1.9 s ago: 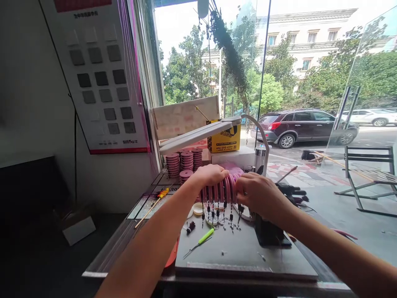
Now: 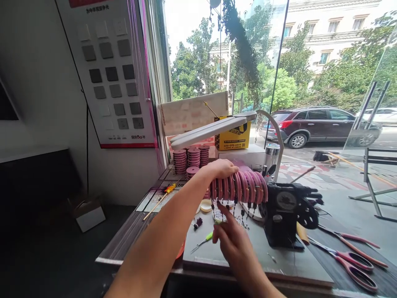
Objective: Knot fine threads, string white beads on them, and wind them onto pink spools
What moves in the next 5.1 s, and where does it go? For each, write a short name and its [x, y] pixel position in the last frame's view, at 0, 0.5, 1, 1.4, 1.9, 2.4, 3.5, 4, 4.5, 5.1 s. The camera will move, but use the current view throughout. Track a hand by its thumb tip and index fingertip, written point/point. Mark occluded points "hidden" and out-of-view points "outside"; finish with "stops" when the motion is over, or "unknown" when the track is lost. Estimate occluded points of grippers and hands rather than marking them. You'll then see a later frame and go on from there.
row of pink spools: [238, 187] [237, 185] [231, 178] [225, 183] [228, 184] [237, 186] [239, 185] stops
left hand: [240, 172]/[234, 173] [238, 163]/[233, 164] [232, 164]/[237, 164] [230, 166]/[236, 168] [232, 168]/[237, 170] [237, 171]/[240, 174] [248, 168]/[246, 172] [230, 172]/[243, 170] [233, 174]/[244, 170] [234, 173]/[242, 170]
right hand: [216, 225]/[215, 207] [267, 175]/[254, 172] [236, 181]/[234, 185] [232, 182]/[232, 185] [233, 182]/[231, 186] [253, 206]/[248, 208] [238, 253]/[236, 255] [273, 194]/[270, 202] [268, 191]/[264, 197] [269, 191]/[264, 197]

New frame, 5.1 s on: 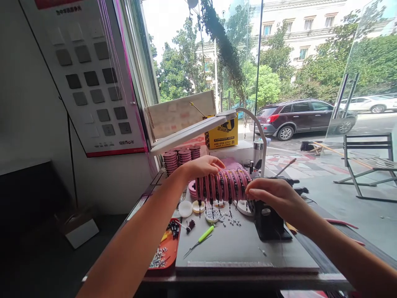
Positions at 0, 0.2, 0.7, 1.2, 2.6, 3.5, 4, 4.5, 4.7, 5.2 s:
left hand: [217, 175]/[226, 171] [215, 175]/[225, 172] [242, 172]/[240, 170] [240, 169]/[240, 164] [239, 167]/[244, 171] [239, 166]/[244, 170] [240, 166]/[244, 170] [238, 166]/[243, 169] stops
right hand: [249, 191]/[246, 197] [252, 189]/[250, 195] [258, 181]/[256, 185] [246, 181]/[246, 183] [253, 188]/[253, 195] [265, 231]/[264, 241] [274, 250]/[264, 257] [251, 183]/[257, 192] [247, 183]/[251, 192] [245, 185]/[246, 190]

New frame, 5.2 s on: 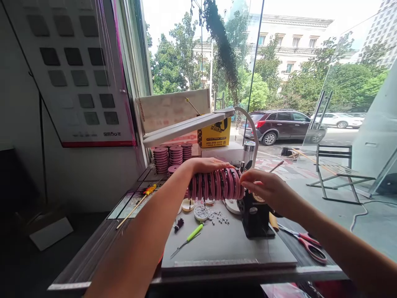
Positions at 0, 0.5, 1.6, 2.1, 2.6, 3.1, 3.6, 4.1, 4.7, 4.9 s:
left hand: [231, 164]/[235, 169] [231, 165]/[235, 169] [229, 167]/[231, 169] [230, 168]/[233, 170] [228, 169]/[231, 171] [228, 168]/[231, 171] [229, 168]/[231, 170] [229, 170]/[229, 171] [225, 168]/[228, 169] [225, 169]/[228, 169]
right hand: [241, 183]/[241, 188] [239, 189]/[239, 195] [237, 191]/[237, 198] [236, 194]/[238, 202] [236, 195]/[238, 203] [236, 196]/[238, 203] [238, 197]/[240, 203] [218, 224]/[217, 228] [230, 221]/[229, 225] [238, 188]/[237, 193]

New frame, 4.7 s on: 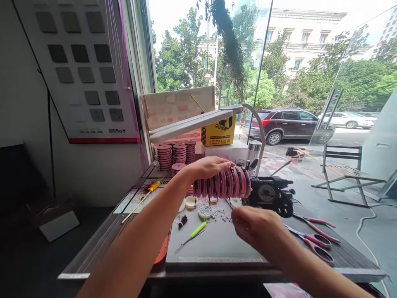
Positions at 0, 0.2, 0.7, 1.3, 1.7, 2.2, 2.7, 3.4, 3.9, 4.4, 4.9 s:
left hand: [232, 165]/[234, 166] [231, 167]/[234, 167] [232, 167]/[235, 167] [231, 167]/[233, 168] [229, 165]/[232, 169] [230, 166]/[232, 169] [230, 166]/[231, 169] [229, 167]/[230, 170] [228, 166]/[231, 169] [227, 166]/[231, 170] [224, 166]/[227, 176]
right hand: [236, 219]/[235, 223] [246, 186]/[244, 191] [240, 185]/[239, 189] [237, 187]/[237, 193] [237, 183]/[239, 189] [238, 185]/[241, 193] [235, 195]/[236, 202] [218, 224]/[220, 224] [221, 226]/[218, 230] [233, 176]/[236, 183] [221, 178]/[224, 185]

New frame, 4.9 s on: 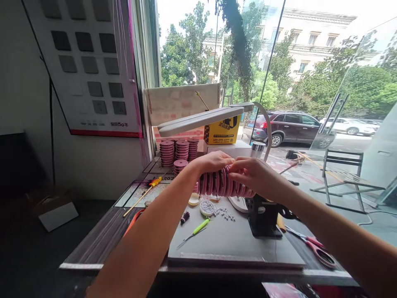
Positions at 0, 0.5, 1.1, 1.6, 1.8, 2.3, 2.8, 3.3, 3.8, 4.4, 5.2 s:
left hand: [233, 163]/[234, 172] [232, 161]/[234, 171] [233, 161]/[234, 171] [233, 160]/[235, 169] [234, 161]/[236, 166] [234, 162]/[235, 166] [234, 161]/[236, 166] [235, 160]/[237, 166] [240, 164]/[234, 172] [247, 171]/[235, 165] [243, 162]/[232, 170]
right hand: [230, 174]/[234, 182] [228, 176]/[232, 184] [229, 176]/[233, 183] [231, 178]/[234, 183] [231, 190]/[232, 196] [231, 215]/[225, 220] [240, 199]/[241, 208] [240, 174]/[240, 180] [243, 188]/[243, 194] [247, 181]/[247, 187] [242, 184]/[242, 190]

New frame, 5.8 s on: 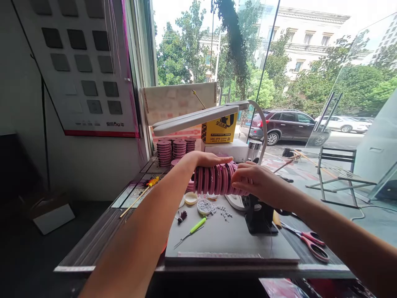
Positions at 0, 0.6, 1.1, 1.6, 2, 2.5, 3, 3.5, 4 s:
right hand: [233, 182]/[237, 189] [232, 187]/[236, 192] [231, 196]/[232, 201] [223, 221]/[224, 221] [225, 190]/[224, 194] [217, 177]/[217, 181] [218, 176]/[215, 178] [217, 179]/[216, 183] [220, 183]/[219, 187]

